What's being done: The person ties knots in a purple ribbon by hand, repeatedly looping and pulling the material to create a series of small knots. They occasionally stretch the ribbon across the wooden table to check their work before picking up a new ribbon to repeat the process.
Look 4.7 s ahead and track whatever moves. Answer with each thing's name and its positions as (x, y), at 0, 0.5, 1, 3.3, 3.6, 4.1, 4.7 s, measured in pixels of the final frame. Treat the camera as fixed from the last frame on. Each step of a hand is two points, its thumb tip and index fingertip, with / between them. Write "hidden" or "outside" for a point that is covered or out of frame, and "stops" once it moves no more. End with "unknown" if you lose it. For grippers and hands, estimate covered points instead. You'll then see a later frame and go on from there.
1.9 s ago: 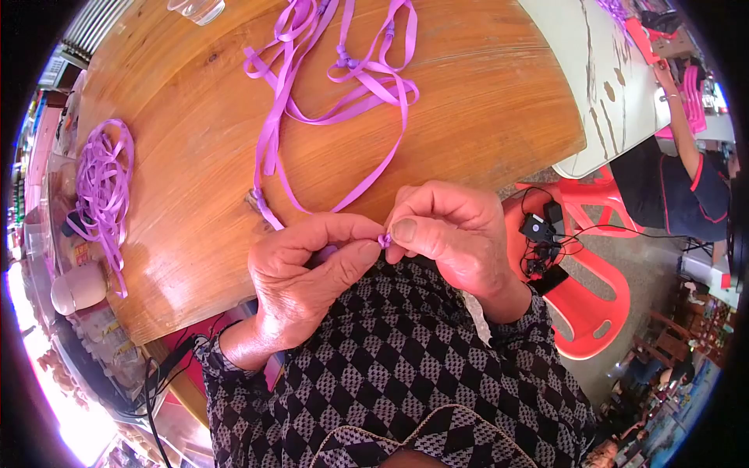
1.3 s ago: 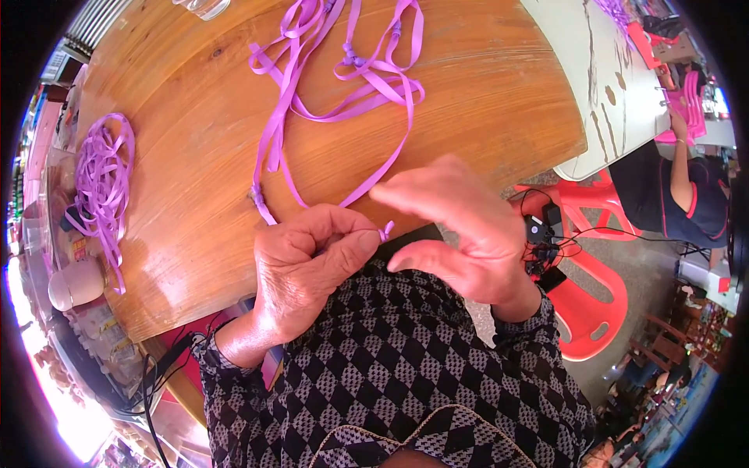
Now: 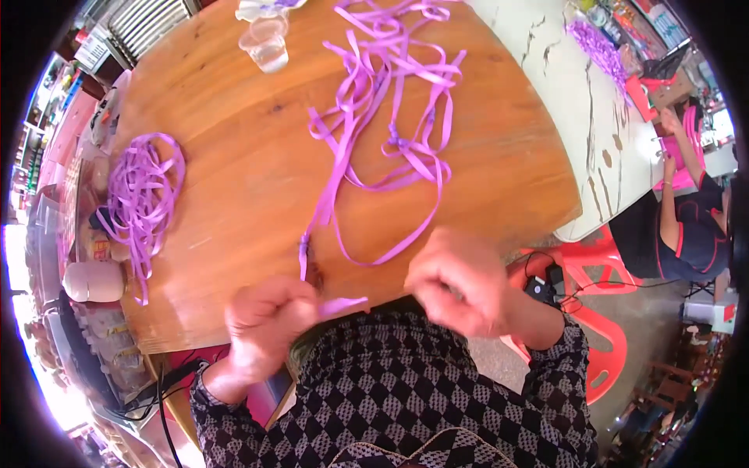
purple ribbon with beads: (304, 252) (238, 226) (334, 235) (408, 240) (414, 231) (317, 239) (271, 258)
bundle of purple ribbons: (143, 199) (143, 199) (143, 199) (577, 63) (585, 87) stops
left hand: (317, 301)/(314, 300) (102, 246)/(106, 240) (279, 236)/(235, 163) outside (569, 88)/(556, 75) (455, 276)/(441, 260) (337, 284)/(351, 279)
right hand: (422, 290)/(420, 286) (368, 199)/(370, 189) (395, 255)/(409, 254) (444, 250)/(457, 240) (457, 239)/(465, 234) (451, 277)/(458, 269) (387, 299)/(386, 294)

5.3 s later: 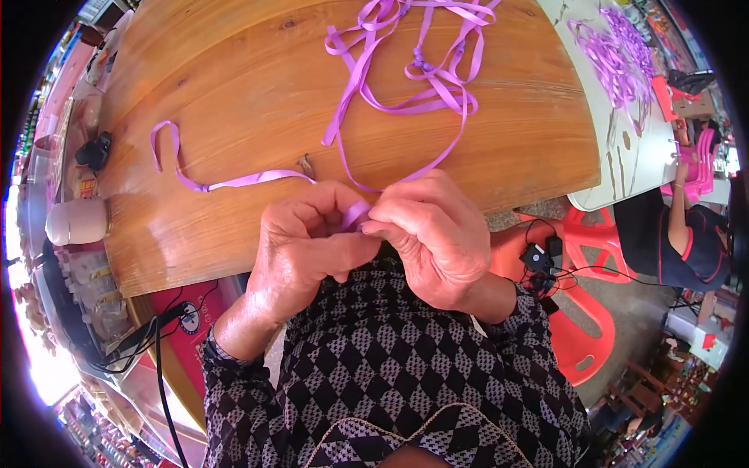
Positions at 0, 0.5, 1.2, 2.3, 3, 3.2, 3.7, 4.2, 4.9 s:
left hand: (374, 244)/(366, 224) (369, 248)/(366, 227) (363, 234)/(355, 212) (362, 224)/(349, 212) (350, 212)/(350, 226) (353, 233)/(351, 238) (353, 216)/(357, 233) (360, 222)/(366, 230) (368, 250)/(358, 174)
right hand: (368, 231)/(380, 212) (358, 222)/(371, 204) (360, 219)/(375, 203) (365, 215)/(358, 206) (369, 236)/(380, 234) (366, 241)/(383, 233) (379, 227)/(384, 213) (378, 235)/(385, 227) (387, 224)/(390, 222)

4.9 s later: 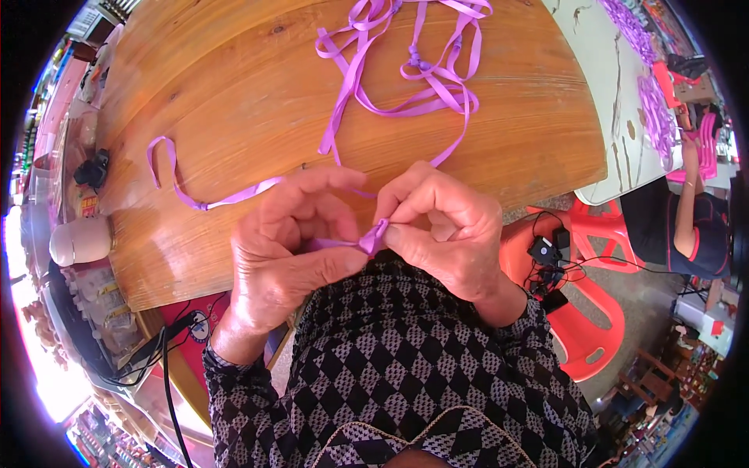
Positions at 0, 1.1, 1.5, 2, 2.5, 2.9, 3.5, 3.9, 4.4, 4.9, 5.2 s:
purple ribbon with beads: (269, 184) (281, 172) (285, 177) (290, 168) (287, 170) (283, 173) (285, 173) (286, 174) (287, 174) (286, 175) (277, 172)
left hand: (371, 263)/(357, 184) (372, 237)/(372, 227) (376, 245)/(378, 237) (366, 264)/(354, 244) (380, 240)/(380, 232) (385, 241)/(381, 233) (383, 236)/(382, 226) (387, 241)/(381, 231) (392, 251)/(386, 244) (386, 236)/(383, 238) (385, 256)/(382, 254)
right hand: (390, 233)/(394, 232) (402, 235)/(411, 206) (384, 269)/(383, 229) (409, 245)/(419, 230) (395, 247)/(397, 220) (408, 234)/(408, 222) (414, 216)/(409, 208) (413, 230)/(404, 221) (423, 242)/(422, 244) (416, 245)/(411, 202) (415, 249)/(416, 244)

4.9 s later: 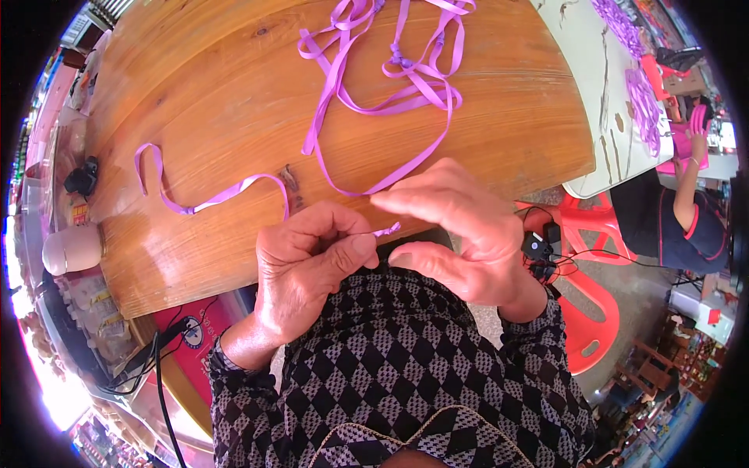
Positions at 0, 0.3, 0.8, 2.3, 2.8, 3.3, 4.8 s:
purple ribbon with beads: (269, 177) (260, 174) (314, 169) (367, 134) (354, 141) (418, 253) (374, 229)
left hand: (369, 234)/(367, 237) (369, 255)/(367, 253) (238, 209)/(236, 199) (107, 214)/(114, 229) (103, 199)/(110, 189) (321, 207)/(329, 189) (343, 211)/(336, 177)
right hand: (399, 243)/(392, 200) (400, 247)/(400, 242) (576, 126)/(573, 117) (601, 133)/(600, 126) (619, 128)/(609, 116) (372, 202)/(355, 172) (375, 218)/(372, 209)

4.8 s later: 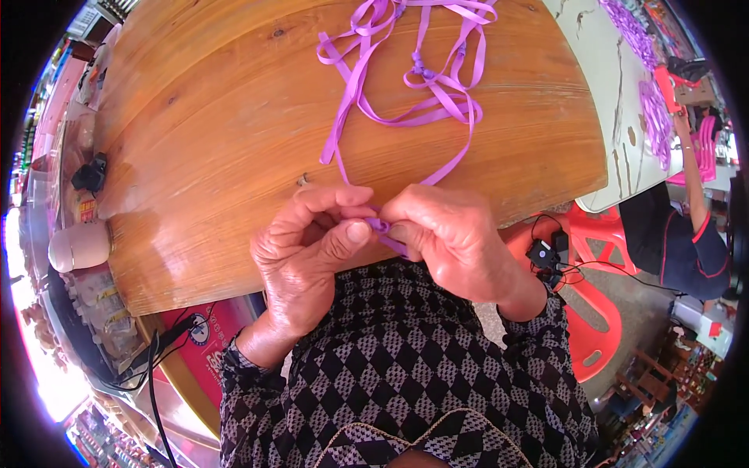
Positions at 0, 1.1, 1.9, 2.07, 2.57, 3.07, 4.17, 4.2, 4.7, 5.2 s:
purple ribbon with beads: (392, 242) (379, 250) (374, 251) (373, 251) (402, 210) (633, 82) hidden hidden hidden hidden
purple ribbon with beads: hidden hidden hidden hidden hidden (363, 84) (360, 113) (362, 112) (251, 141) (232, 220)
left hand: (362, 224)/(356, 189) (367, 231)/(372, 207) (366, 239)/(365, 228) (370, 232)/(368, 223) (337, 224)/(321, 167) (354, 146)/(355, 111) (145, 174)/(148, 175) (143, 175)/(145, 175) (394, 216)/(383, 152) (340, 175)/(353, 163)
right hand: (392, 231)/(390, 222) (386, 228)/(392, 217) (379, 239)/(390, 231) (378, 234)/(388, 225) (447, 196)/(447, 197) (680, 75)/(685, 66) (455, 116)/(453, 103) (458, 115)/(455, 103) (371, 188)/(361, 182) (370, 231)/(372, 220)

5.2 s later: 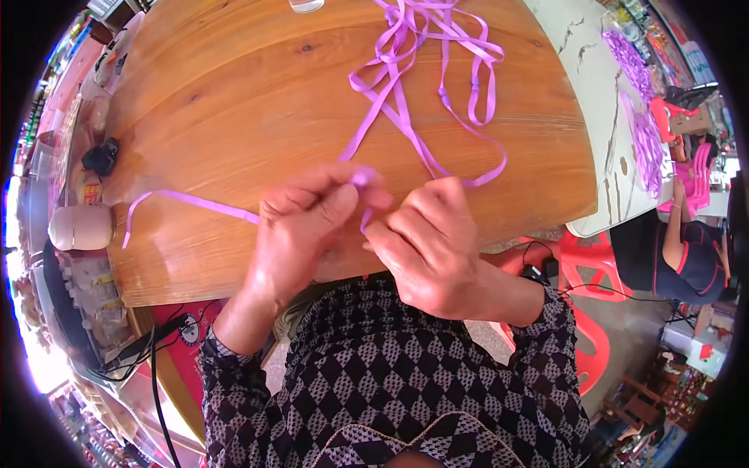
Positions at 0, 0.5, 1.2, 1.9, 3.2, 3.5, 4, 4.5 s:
purple ribbon with beads: (252, 218) (269, 235) (257, 232) (266, 247) (229, 265) (244, 254) (261, 265) (268, 261)
left hand: (358, 186)/(369, 177) (380, 242)/(378, 223) (361, 228)/(353, 229) (370, 221)/(378, 221) (388, 235)/(392, 231) (383, 227)/(382, 215) (387, 234)/(388, 225) (387, 224)/(381, 225)
right hand: (379, 240)/(383, 229) (380, 221)/(389, 210) (379, 239)/(379, 228) (397, 228)/(405, 218) (415, 225)/(424, 226) (412, 211)/(421, 208) (405, 235)/(423, 228) (406, 235)/(416, 223)

